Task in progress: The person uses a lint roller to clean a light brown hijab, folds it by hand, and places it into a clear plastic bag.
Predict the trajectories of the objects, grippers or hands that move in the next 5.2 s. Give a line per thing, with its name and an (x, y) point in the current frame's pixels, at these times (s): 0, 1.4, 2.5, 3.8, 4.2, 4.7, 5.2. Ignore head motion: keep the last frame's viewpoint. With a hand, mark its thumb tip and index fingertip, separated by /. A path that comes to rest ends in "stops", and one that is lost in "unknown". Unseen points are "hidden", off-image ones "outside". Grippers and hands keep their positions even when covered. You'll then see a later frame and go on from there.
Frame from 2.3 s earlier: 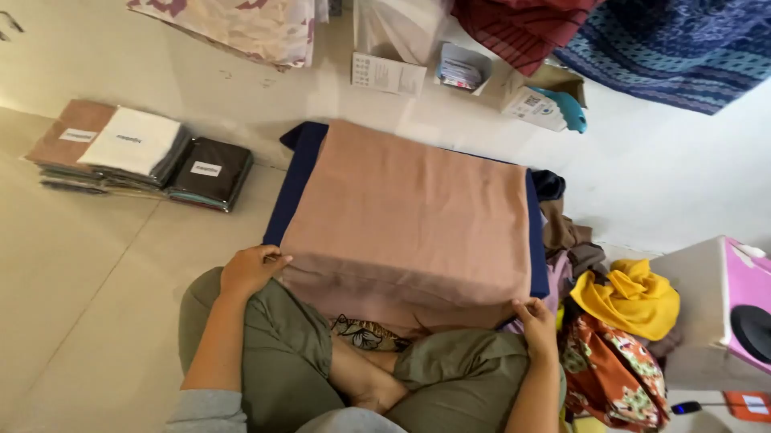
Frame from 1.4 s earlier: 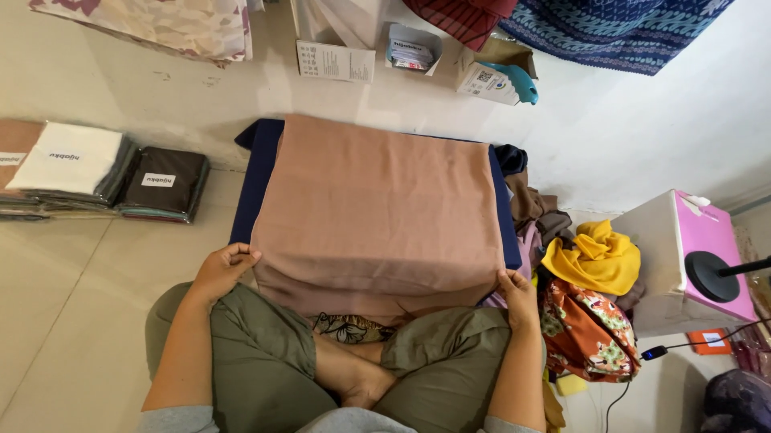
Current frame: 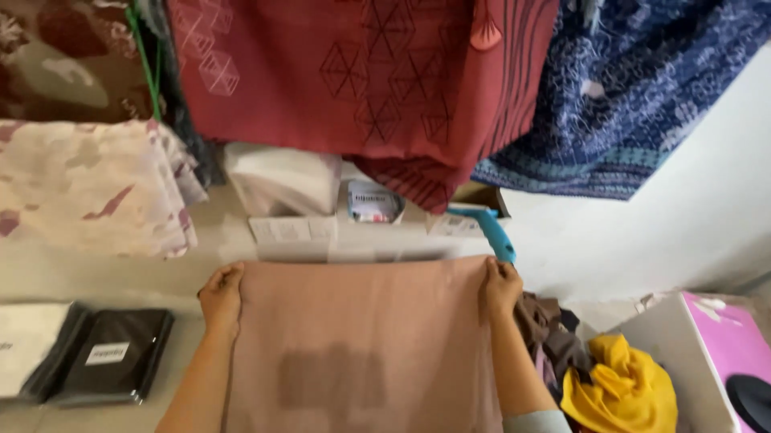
blue lint roller: (492, 230) (492, 230) (472, 202) (332, 375) (348, 326) (351, 335) (389, 329)
left hand: (242, 264)/(238, 264) (301, 299)/(293, 273) (240, 374)/(233, 377) (248, 367)/(237, 340) (254, 364)/(245, 339) (249, 367)/(239, 340) (257, 371)/(247, 346)
right hand: (488, 259)/(490, 261) (463, 297)/(478, 269) (485, 210)/(487, 197) (349, 431)/(345, 390) (354, 368)/(358, 337) (359, 382)/(360, 349) (391, 370)/(399, 339)

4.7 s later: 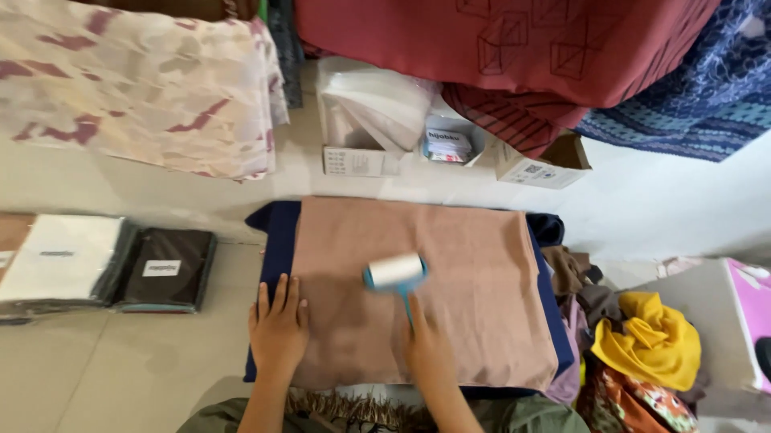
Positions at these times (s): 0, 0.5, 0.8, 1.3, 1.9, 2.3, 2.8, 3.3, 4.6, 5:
blue lint roller: (399, 281) (436, 278) (423, 223) (477, 358) (463, 257) (507, 370) (487, 231) (538, 378) (575, 290) (569, 166)
left hand: (304, 305)/(293, 279) (309, 309)/(297, 285) (306, 310)/(294, 283) (305, 312)/(293, 288) (297, 320)/(287, 293) (296, 319)/(286, 294) (286, 321)/(276, 294) (285, 314)/(285, 311) (280, 327)/(274, 307) (267, 365)/(253, 353)
right hand: (407, 326)/(410, 295) (437, 316)/(447, 289) (427, 253)/(434, 228) (490, 412)/(494, 378) (468, 291)/(472, 261) (516, 427)/(524, 389) (489, 257)/(497, 236) outside/(557, 405) (598, 343)/(612, 308) (569, 200)/(582, 174)

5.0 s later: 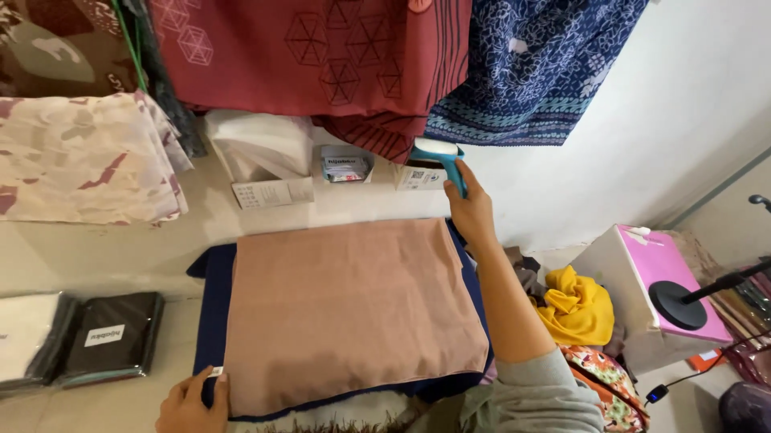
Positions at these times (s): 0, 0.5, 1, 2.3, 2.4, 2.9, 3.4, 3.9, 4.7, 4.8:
light brown hijab: (352, 313) (352, 313) (352, 295) (357, 288) (354, 290) (351, 290) (349, 295) (356, 295) (352, 268) (354, 277)
blue lint roller: (443, 159) (454, 176) stops
left hand: (223, 381)/(208, 372) (233, 400)/(216, 424) (228, 394)/(226, 402) (269, 331)/(270, 330) (263, 343)/(264, 339) (237, 383)/(223, 369) (236, 383)/(215, 380) (224, 371)/(210, 373) (224, 306)/(223, 289) (233, 325)/(230, 310)
right hand: (449, 185)/(457, 164) (499, 331)/(496, 339) (486, 348)/(486, 352) (490, 333)/(488, 328) (489, 334)/(486, 329) (487, 344)/(488, 339) (479, 353)/(490, 341) (499, 344)/(493, 342) (491, 279)/(482, 256) (488, 305)/(479, 280)

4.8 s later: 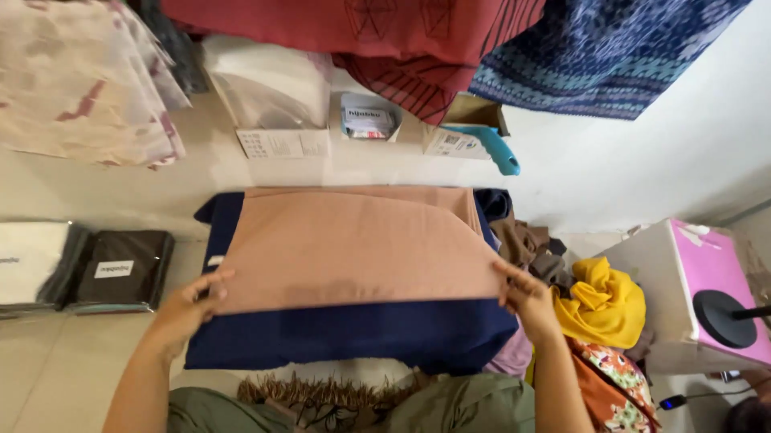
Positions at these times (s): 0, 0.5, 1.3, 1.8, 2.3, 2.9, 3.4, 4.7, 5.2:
light brown hijab: (359, 249) (356, 270) (359, 264) (359, 264) (359, 264) (359, 264) (359, 264) (359, 264) (357, 272)
blue lint roller: (494, 146) (494, 146) (480, 118) (301, 315) (454, 295) (363, 304) (413, 308) (495, 140) (495, 140)
left hand: (225, 292)/(224, 274) (230, 326)/(231, 298) (269, 300)/(267, 280) (267, 297)/(268, 273) (270, 300)/(273, 275) (267, 303)/(270, 278) (265, 310)/(265, 282) (261, 309)/(253, 282) (242, 361)/(239, 341)
right hand: (505, 291)/(499, 263) (489, 324)/(483, 294) (488, 137)/(496, 114) (335, 325)/(323, 311) (487, 303)/(473, 288) (404, 309)/(385, 293) (455, 318)/(431, 297) (534, 193)/(524, 172) (494, 342)/(475, 322)

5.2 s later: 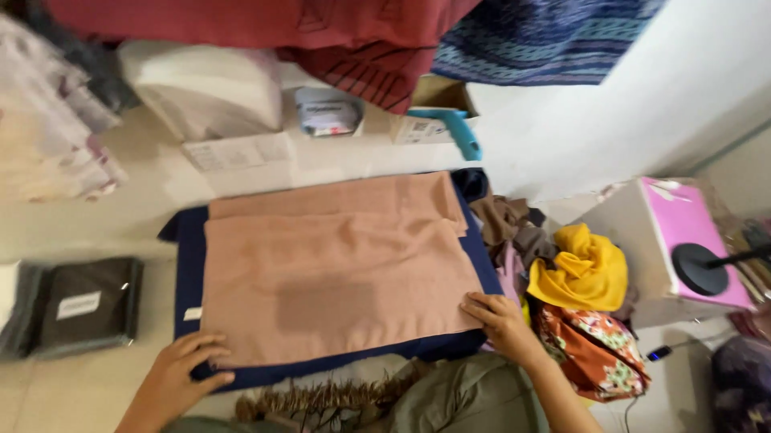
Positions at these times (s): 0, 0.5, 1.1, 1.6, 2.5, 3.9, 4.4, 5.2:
light brown hijab: (340, 271) (344, 251) (343, 262) (342, 250) (346, 272) (356, 254) stops
left hand: (231, 378)/(226, 358) (222, 317)/(220, 319) (193, 302)/(194, 292) (232, 223)/(227, 218) (203, 329)/(206, 322) (228, 214)/(224, 207) (235, 211)/(232, 211) (224, 210)/(221, 207)
right hand: (483, 324)/(463, 306) (469, 275)/(468, 276) (485, 255)/(485, 249) (448, 201)/(452, 195) (494, 284)/(491, 284) (447, 185)/(450, 182) stops

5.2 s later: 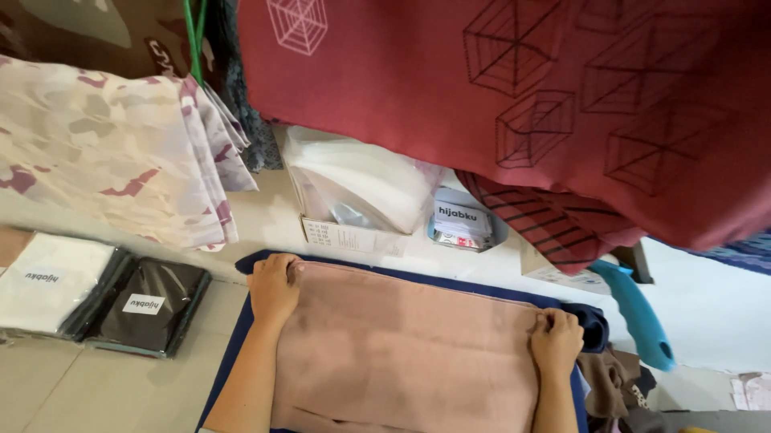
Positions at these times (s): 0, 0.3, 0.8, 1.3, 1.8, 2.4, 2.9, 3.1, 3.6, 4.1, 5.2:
light brown hijab: (410, 355) (408, 355) (400, 428) outside hidden (410, 431) (405, 379) (409, 405) stops
blue lint roller: (634, 309) (634, 309) (634, 309) (634, 309) (634, 309) (634, 309) (634, 309) (634, 309) (634, 309) (634, 309) (425, 383)
left hand: (299, 269)/(298, 264) (295, 263)/(292, 256) (221, 427)/(224, 419) outside unknown
right hand: (541, 319)/(543, 315) (553, 317)/(552, 312) outside outside outside (615, 342)/(609, 332) (541, 315)/(555, 311) (521, 336)/(516, 325) (530, 349)/(551, 323) (479, 423)/(507, 393) outside

